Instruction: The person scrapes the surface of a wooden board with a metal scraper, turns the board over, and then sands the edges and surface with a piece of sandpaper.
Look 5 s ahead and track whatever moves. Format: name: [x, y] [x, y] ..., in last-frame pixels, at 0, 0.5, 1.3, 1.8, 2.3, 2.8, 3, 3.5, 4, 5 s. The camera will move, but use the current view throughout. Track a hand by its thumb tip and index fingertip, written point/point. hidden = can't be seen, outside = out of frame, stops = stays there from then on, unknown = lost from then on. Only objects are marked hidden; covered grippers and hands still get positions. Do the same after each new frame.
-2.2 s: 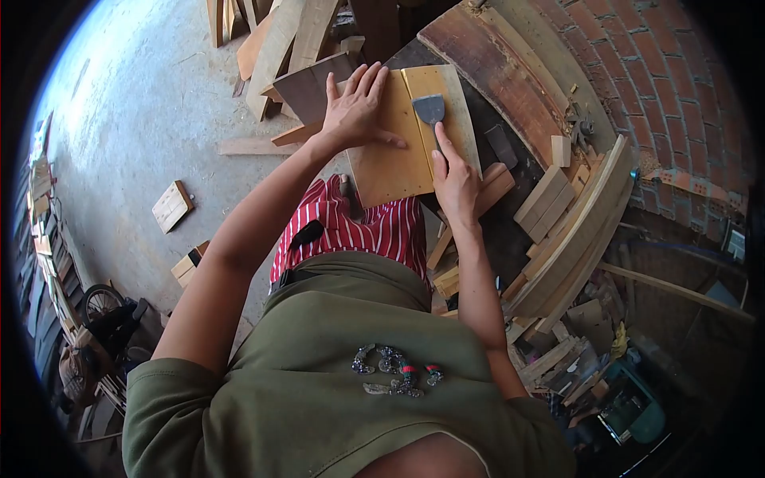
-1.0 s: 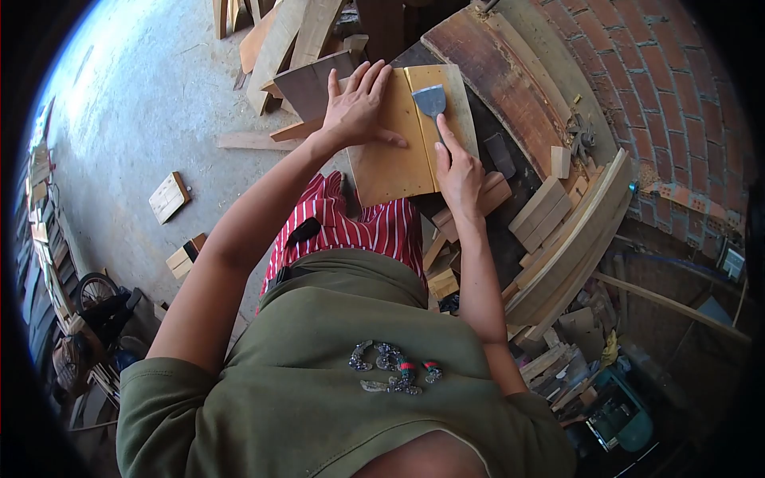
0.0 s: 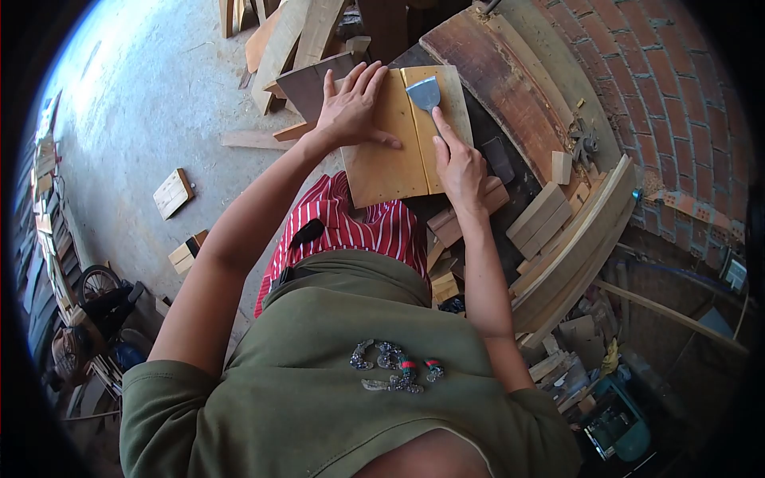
light wooden board with a seam: [404, 135] [404, 132] [404, 128] [404, 130] [404, 128] [374, 130] [383, 119] [420, 122] [413, 116] [417, 116]
metal scraper with dark handle: [433, 110] [435, 119] [431, 104] [435, 110] [474, 119] [446, 178] [466, 192] [430, 209] [433, 201] [432, 194]
right hand: [437, 144]/[439, 111] [437, 145]/[439, 114] [436, 135]/[437, 104] [439, 137]/[440, 105] [469, 140]/[485, 129] [439, 201]/[438, 198] [455, 214]/[454, 208] [429, 234]/[444, 209] [438, 229]/[447, 201] [436, 220]/[445, 192]

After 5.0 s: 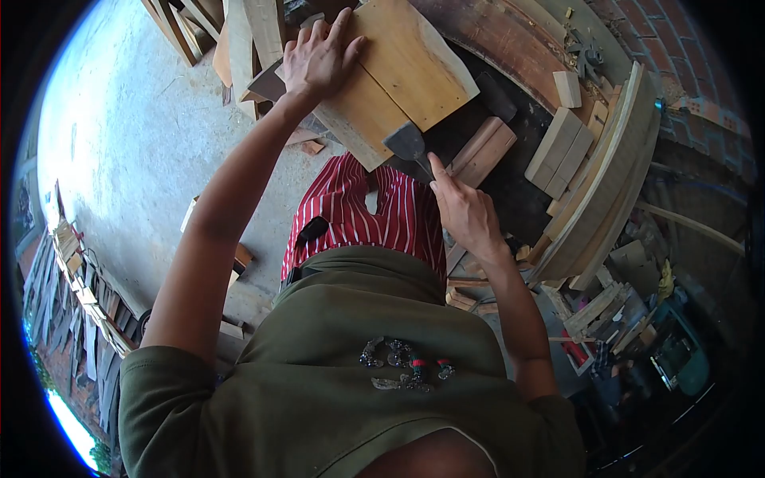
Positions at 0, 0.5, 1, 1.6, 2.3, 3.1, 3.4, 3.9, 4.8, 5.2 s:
metal scraper with dark handle: [421, 159] [419, 156] [415, 148] [414, 149] [418, 153] [407, 145] [406, 141] [413, 147] [424, 163] [426, 164]
right hand: [434, 186]/[435, 153] [434, 181]/[435, 150] [429, 178]/[431, 148] [429, 179]/[432, 147] [430, 180]/[432, 147] [422, 176]/[424, 145] [420, 170]/[423, 141] [429, 174]/[428, 138] [424, 177]/[417, 142] [435, 180]/[418, 145]

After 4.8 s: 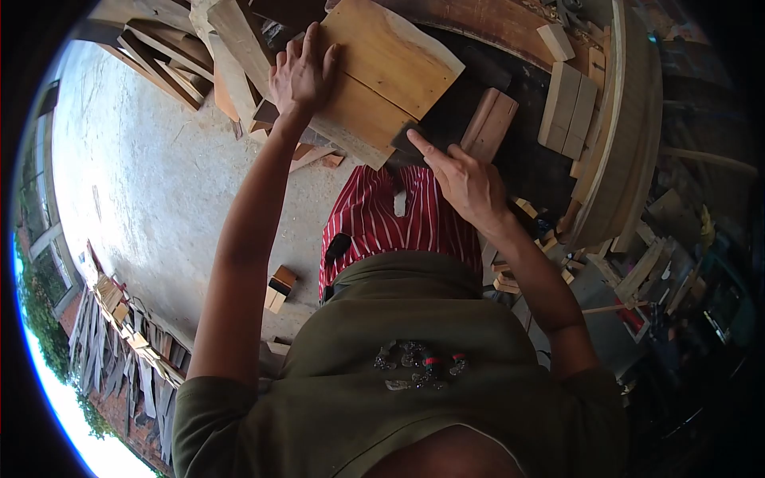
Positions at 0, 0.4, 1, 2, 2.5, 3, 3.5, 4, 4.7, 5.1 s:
metal scraper with dark handle: [427, 151] [430, 151] [425, 149] [415, 139] [418, 142] [414, 137] [407, 131] [411, 135] [405, 131] [396, 123]
right hand: [431, 164]/[413, 131] [444, 164]/[416, 133] [438, 159]/[409, 129] [433, 154]/[402, 124] [434, 152]/[402, 121] [433, 150]/[403, 119] [426, 146]/[395, 115] [430, 147]/[393, 115] [423, 145]/[387, 114] [415, 140]/[381, 109]

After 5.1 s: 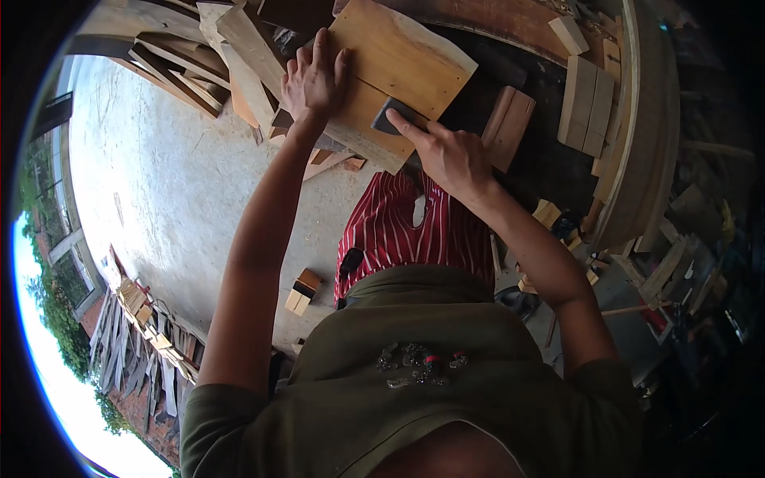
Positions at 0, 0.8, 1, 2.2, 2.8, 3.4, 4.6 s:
metal scraper with dark handle: [410, 127] [409, 127] [401, 121] [426, 140] [453, 160] [447, 155] [434, 151]
left hand: [348, 54]/[323, 31] [345, 51]/[318, 28] [347, 52]/[321, 30] [353, 62]/[333, 28] [400, 124]/[365, 62] [401, 151]/[363, 64] [398, 146]/[362, 63]
right hand: [431, 143]/[394, 113] [427, 141]/[392, 111] [418, 134]/[382, 107] [427, 149]/[403, 121] [454, 173]/[448, 140] [455, 167]/[440, 135] [442, 160]/[420, 133]

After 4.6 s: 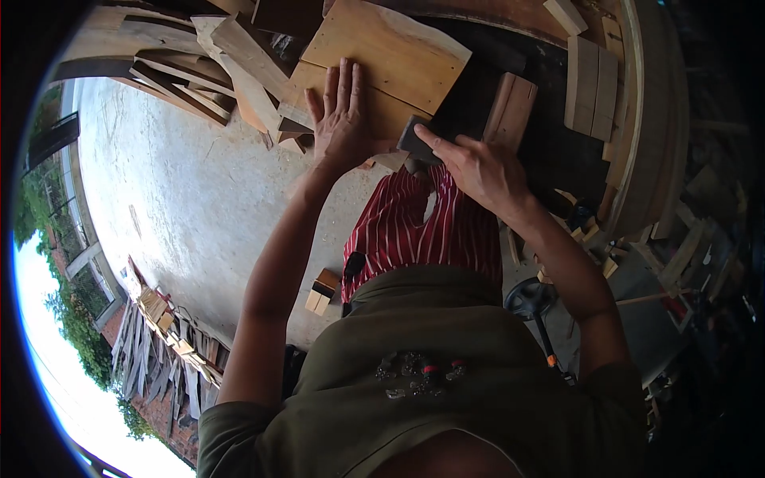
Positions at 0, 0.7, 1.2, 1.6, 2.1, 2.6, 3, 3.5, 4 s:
metal scraper with dark handle: [434, 146] [435, 139] [417, 125] [418, 126] [417, 125] [406, 121] [406, 124] [392, 114] [398, 120]
left hand: [399, 143]/[353, 63] [403, 149]/[353, 63] [400, 152]/[352, 65] [392, 155]/[333, 73] unknown
right hand: [443, 155]/[417, 128] [446, 146]/[421, 123] [430, 135]/[401, 109] [428, 136]/[405, 110] [429, 136]/[402, 108] [418, 131]/[392, 104] [412, 131]/[390, 106] [404, 120]/[380, 97] [405, 127]/[383, 105]

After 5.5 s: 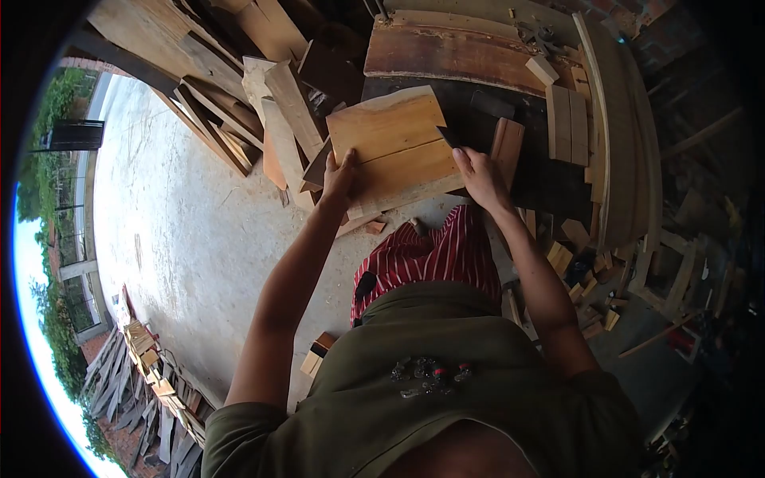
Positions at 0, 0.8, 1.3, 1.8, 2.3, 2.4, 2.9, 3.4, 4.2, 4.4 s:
light wooden board with a seam: [393, 151] [419, 142] [425, 143] [425, 141] [425, 142] [425, 141] [426, 142] [428, 143] hidden hidden
metal scraper with dark handle: [458, 148] [452, 102] [442, 116] [441, 113] [439, 107] [441, 110] [444, 112] [440, 103] stops
left hand: [352, 146]/[348, 146] [397, 123]/[402, 113] [404, 106]/[389, 87] [426, 119]/[386, 85] stops
right hand: [456, 147]/[458, 158] [451, 112]/[449, 85] [450, 129]/[432, 102] [449, 123]/[430, 99] [448, 116]/[427, 97] [449, 118]/[427, 99] [449, 119]/[430, 100] [443, 110]/[427, 95] [444, 112]/[422, 92] [439, 115]/[422, 96]

